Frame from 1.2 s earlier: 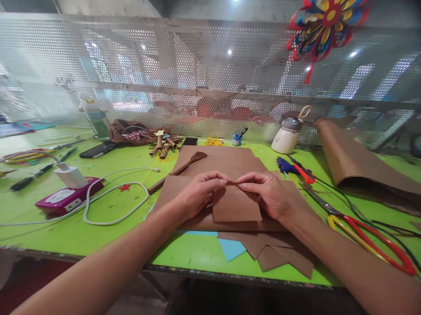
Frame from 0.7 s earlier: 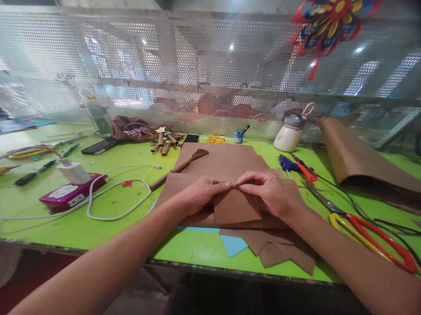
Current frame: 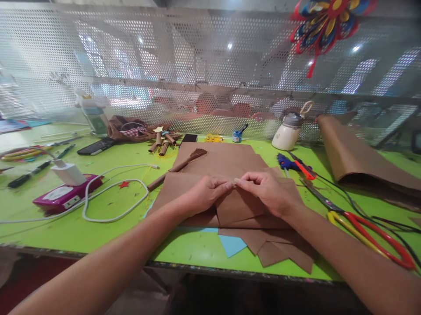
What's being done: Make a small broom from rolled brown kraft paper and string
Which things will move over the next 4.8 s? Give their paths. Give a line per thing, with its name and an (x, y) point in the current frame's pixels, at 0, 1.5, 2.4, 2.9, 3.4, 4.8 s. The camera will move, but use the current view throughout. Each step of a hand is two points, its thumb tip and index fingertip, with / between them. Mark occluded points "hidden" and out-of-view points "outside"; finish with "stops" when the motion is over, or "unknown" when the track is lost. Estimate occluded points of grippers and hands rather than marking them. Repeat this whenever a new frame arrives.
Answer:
small brown kraft paper piece: (238, 206) (240, 209) (235, 208) (236, 205) (238, 201) (247, 203)
left hand: (235, 185)/(236, 197) (237, 190)/(232, 200) (237, 187)/(231, 198) (235, 186)/(229, 197) (234, 185)/(227, 196) (230, 179)/(239, 189)
right hand: (236, 182)/(240, 191) (237, 184)/(241, 192) (238, 185)/(240, 188) (242, 179)/(242, 183) (242, 177)/(241, 182) (247, 187)/(239, 190)

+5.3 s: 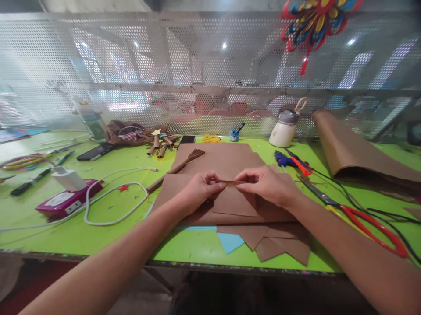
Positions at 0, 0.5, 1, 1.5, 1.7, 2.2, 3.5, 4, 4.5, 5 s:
small brown kraft paper piece: (234, 199) (233, 201) (233, 205) (233, 207) (233, 207) (232, 207) (236, 201) (238, 198) (242, 198) (241, 209)
left hand: (231, 186)/(222, 187) (226, 176)/(228, 189) (232, 190)/(227, 200) (231, 191)/(229, 198) (231, 191)/(228, 198) (231, 190)/(229, 197) (229, 187)/(229, 193) (230, 188)/(224, 192) (227, 190)/(226, 189) (223, 176)/(231, 187)
right hand: (236, 188)/(235, 187) (235, 188)/(232, 187) (234, 190)/(230, 187) (233, 188)/(237, 195) (234, 188)/(237, 195) (234, 189)/(232, 191) (232, 186)/(234, 191) (241, 181)/(242, 185) (244, 188)/(230, 178) (236, 193)/(231, 197)

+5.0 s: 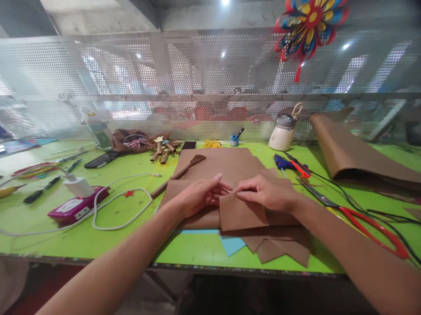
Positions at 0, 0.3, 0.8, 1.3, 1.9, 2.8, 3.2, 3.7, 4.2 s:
small brown kraft paper piece: (241, 212) (237, 209) (235, 201) (230, 207) (230, 208) (231, 207) (232, 204) (229, 201) (232, 198)
left hand: (224, 180)/(231, 191) (232, 196)/(226, 195) (227, 194)/(224, 191) (232, 193)/(220, 205) (231, 198)/(228, 201) (231, 194)/(228, 201) (231, 193)/(227, 201) (229, 189)/(228, 199) (227, 190)/(220, 200)
right hand: (236, 196)/(232, 201) (234, 195)/(233, 193) (238, 191)/(239, 189) (234, 194)/(233, 194) (236, 194)/(233, 192) (231, 192)/(234, 194) (233, 189)/(235, 191) (233, 184)/(234, 186) (235, 183)/(235, 187)

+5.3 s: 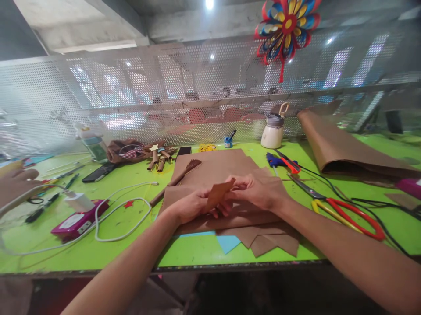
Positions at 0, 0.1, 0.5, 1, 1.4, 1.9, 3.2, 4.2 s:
small brown kraft paper piece: (220, 192) (220, 188) (231, 209) (226, 202) (225, 204) (225, 204) (225, 202) (229, 196)
left hand: (222, 202)/(228, 203) (221, 197)/(228, 200) (225, 195)/(223, 195) (221, 197)/(218, 194) (219, 189)/(218, 198) (223, 196)/(221, 202) (222, 193)/(221, 202) (221, 190)/(216, 201)
right hand: (229, 197)/(224, 198) (230, 188)/(227, 191) (226, 197)/(227, 202) (229, 194)/(226, 191) (228, 194)/(224, 194) (228, 195)/(222, 193) (226, 192)/(226, 193) (232, 182)/(231, 183)

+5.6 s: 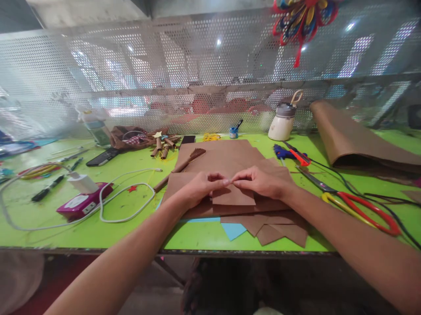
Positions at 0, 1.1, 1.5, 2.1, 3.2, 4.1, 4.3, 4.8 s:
left hand: (230, 179)/(228, 185) (230, 182)/(221, 194) (231, 182)/(222, 192) (228, 184)/(225, 192) (227, 186)/(221, 191) (230, 181)/(227, 193) (231, 184)/(227, 194) (230, 185)/(224, 192)
right hand: (233, 185)/(229, 188) (233, 182)/(228, 182) (233, 183)/(229, 176) (230, 180)/(233, 182) (236, 171)/(238, 180) (238, 167)/(237, 176) (238, 167)/(236, 175) (236, 171)/(235, 171)

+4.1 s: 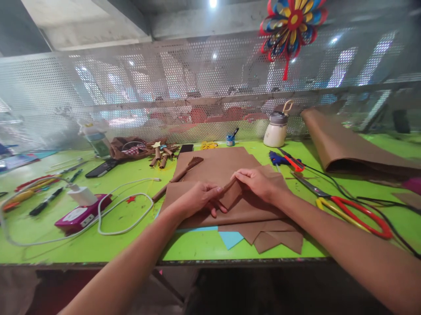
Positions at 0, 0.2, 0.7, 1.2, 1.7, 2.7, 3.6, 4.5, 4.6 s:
left hand: (227, 190)/(225, 201) (228, 192)/(225, 203) (227, 193)/(222, 201) (225, 195)/(220, 200) (225, 191)/(225, 199) (223, 186)/(229, 192) (227, 193)/(226, 193) (225, 190)/(218, 203) (226, 190)/(217, 203)
right hand: (234, 175)/(234, 184) (234, 175)/(233, 183) (232, 179)/(232, 179) (234, 177)/(240, 181) (231, 178)/(237, 183) (234, 184)/(226, 186) (230, 193)/(227, 193) (233, 188)/(229, 188) (233, 188)/(229, 187)

